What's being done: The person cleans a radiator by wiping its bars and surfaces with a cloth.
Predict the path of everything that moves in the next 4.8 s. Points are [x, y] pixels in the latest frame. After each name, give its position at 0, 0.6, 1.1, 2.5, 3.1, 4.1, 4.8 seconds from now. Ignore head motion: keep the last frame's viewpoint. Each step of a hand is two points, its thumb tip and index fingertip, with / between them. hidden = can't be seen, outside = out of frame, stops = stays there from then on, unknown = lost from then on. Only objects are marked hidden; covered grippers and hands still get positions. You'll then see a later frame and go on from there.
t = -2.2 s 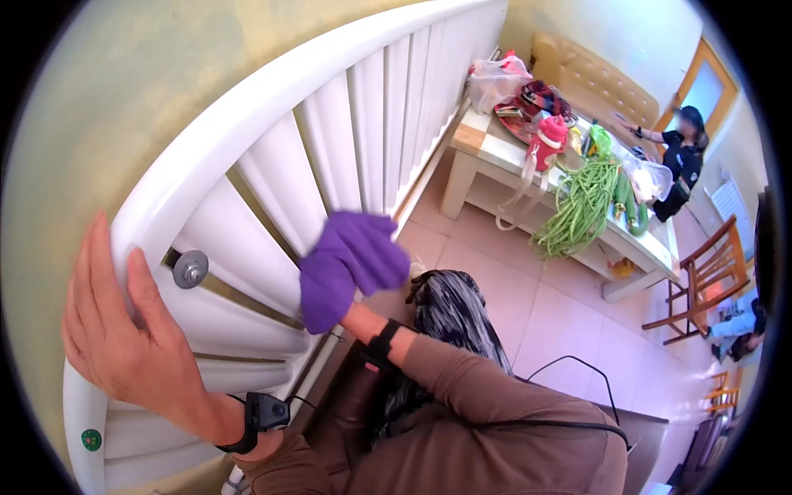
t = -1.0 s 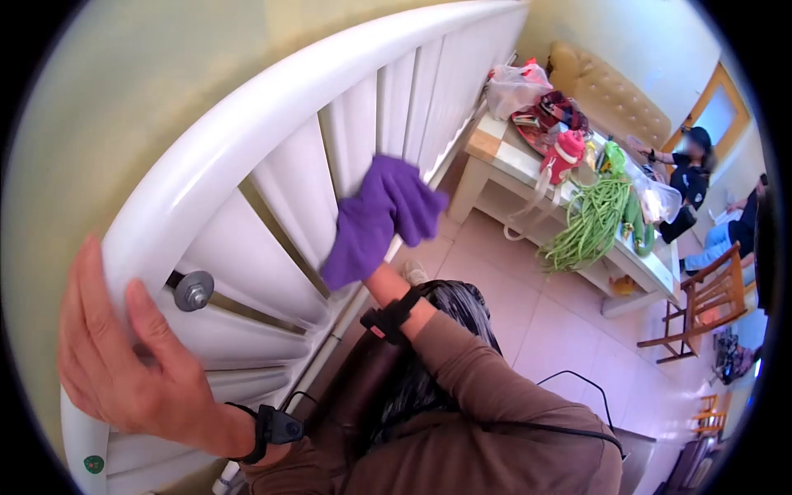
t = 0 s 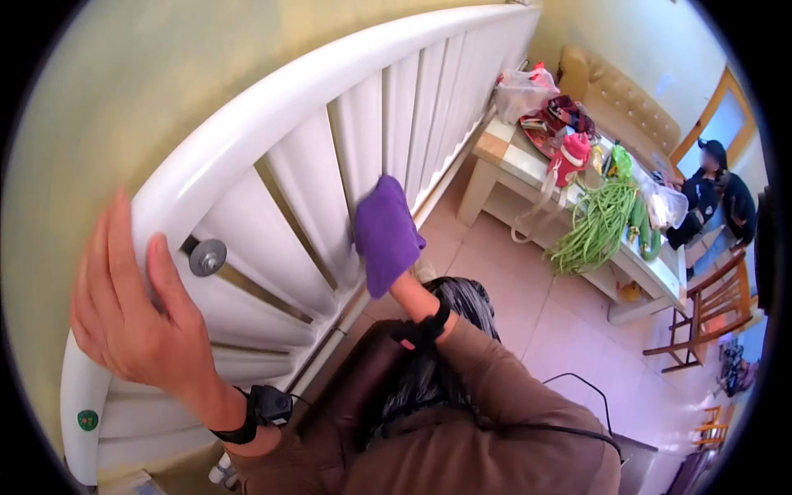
purple cleaning cloth: [387, 233] [383, 214] [395, 242] [471, 99] [486, 68] [473, 124] [487, 64]
left hand: [145, 235]/[122, 204] [141, 241]/[120, 208] [285, 107]/[252, 42] [381, 57]/[335, 44] [369, 21]/[344, 38] [356, 32]/[339, 54] [351, 35]/[336, 56]
right hand: [367, 215]/[369, 197] [357, 216]/[355, 207] [380, 240]/[378, 235] [455, 86]/[456, 84] [456, 52]/[458, 54] [459, 136]/[454, 135] [467, 56]/[467, 53]

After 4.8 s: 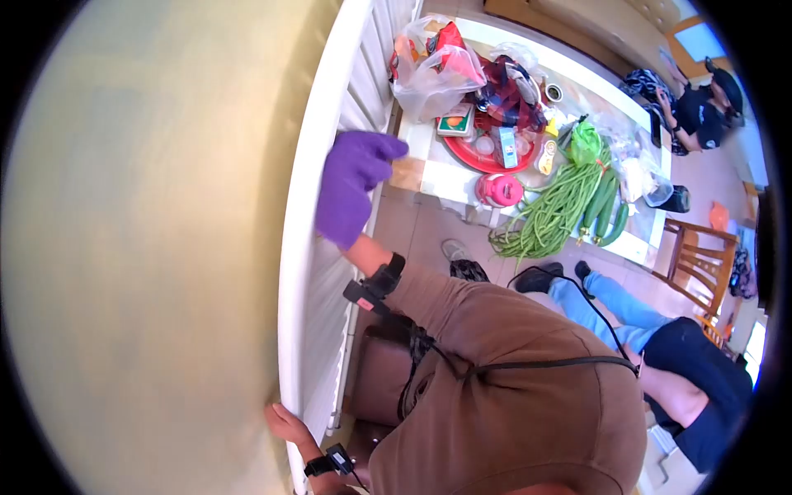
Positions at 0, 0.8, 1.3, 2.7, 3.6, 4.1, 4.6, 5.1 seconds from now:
purple cleaning cloth: [351, 183] [379, 148] [345, 164] [377, 96] [374, 78] [391, 78] [367, 106] [377, 133]
left hand: [275, 405]/[281, 411] [274, 407]/[281, 415] [272, 405]/[280, 411] [328, 187]/[291, 157] [329, 190]/[289, 163] [323, 200]/[283, 172] [324, 189]/[289, 159] [323, 194]/[286, 168]
right hand: [322, 201]/[320, 185] [375, 171]/[370, 167] [324, 181]/[309, 171] [353, 96]/[359, 83] [339, 84]/[340, 74] [378, 69]/[387, 57] [328, 129]/[330, 109] [354, 133]/[359, 127]

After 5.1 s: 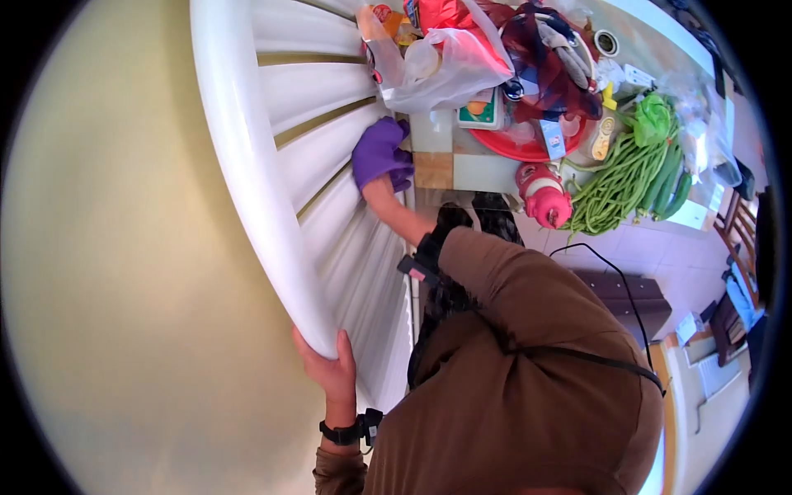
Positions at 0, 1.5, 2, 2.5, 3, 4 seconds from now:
purple cleaning cloth: [381, 153] [389, 156] [398, 163] [369, 283] [381, 252] [406, 198]
right hand: [353, 168]/[357, 150] [367, 167]/[372, 149] [381, 172]/[383, 161] [345, 336]/[336, 311] [362, 289]/[351, 270] [386, 196]/[389, 188]

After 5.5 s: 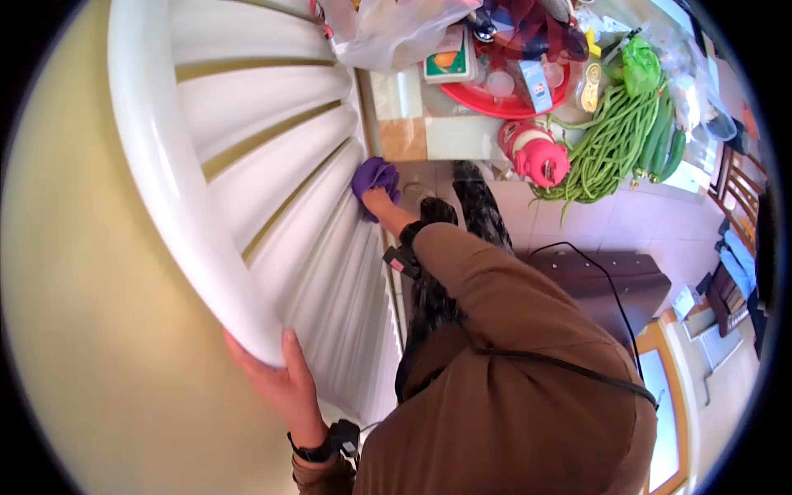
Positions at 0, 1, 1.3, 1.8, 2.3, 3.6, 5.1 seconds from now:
purple cleaning cloth: [375, 181] [367, 215] [342, 303] [370, 241] [370, 153] [377, 191] outside
right hand: [360, 202]/[358, 193] [346, 231]/[341, 217] [322, 342]/[307, 318] [360, 234]/[359, 230] [364, 174]/[370, 158] [364, 199]/[369, 193] outside

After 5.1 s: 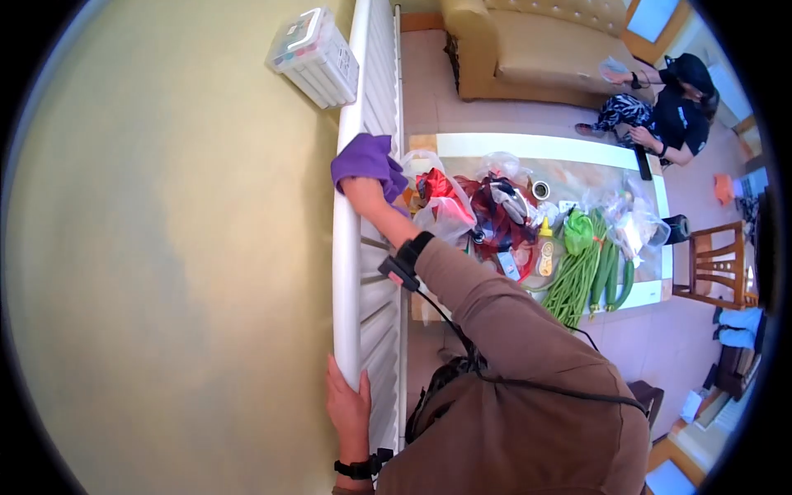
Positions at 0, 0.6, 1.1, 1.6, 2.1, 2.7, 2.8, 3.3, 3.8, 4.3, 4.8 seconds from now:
purple cleaning cloth: [368, 163] [375, 244] [381, 177] [385, 207] [387, 320] [398, 302] [397, 301] [379, 359] [400, 296] [385, 309] [393, 273]
left hand: [364, 374]/[329, 357] [364, 374]/[329, 358] [363, 373]/[328, 357] [363, 375]/[330, 359] [365, 376]/[330, 357] [361, 373]/[327, 357] [362, 375]/[328, 358] [353, 396]/[324, 376] [354, 403]/[333, 388] stops
right hand: [341, 176]/[341, 171] [347, 268]/[345, 253] [363, 194]/[361, 183] [369, 234]/[366, 235] [362, 344]/[356, 329] [383, 306]/[380, 305] [383, 304]/[380, 306] [362, 383]/[355, 366] [390, 292]/[387, 301] [373, 332]/[369, 319] [380, 273]/[377, 278]

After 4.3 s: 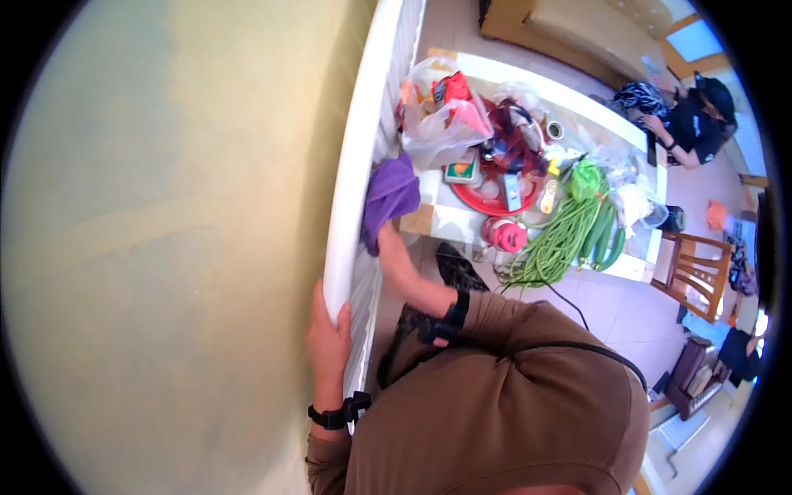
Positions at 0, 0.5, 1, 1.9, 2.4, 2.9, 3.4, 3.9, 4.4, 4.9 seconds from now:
purple cleaning cloth: [391, 196] [397, 167] [398, 166] [401, 136] [397, 165] [392, 208] [395, 186] [391, 207] [395, 219] [393, 209]
right hand: [375, 220]/[369, 207] [385, 163]/[377, 172] [390, 160]/[381, 166] [390, 130]/[389, 134] [373, 172]/[371, 162] [364, 222]/[366, 204] [389, 179]/[388, 186] [376, 213]/[373, 210] [362, 251]/[366, 226] [379, 213]/[380, 210]

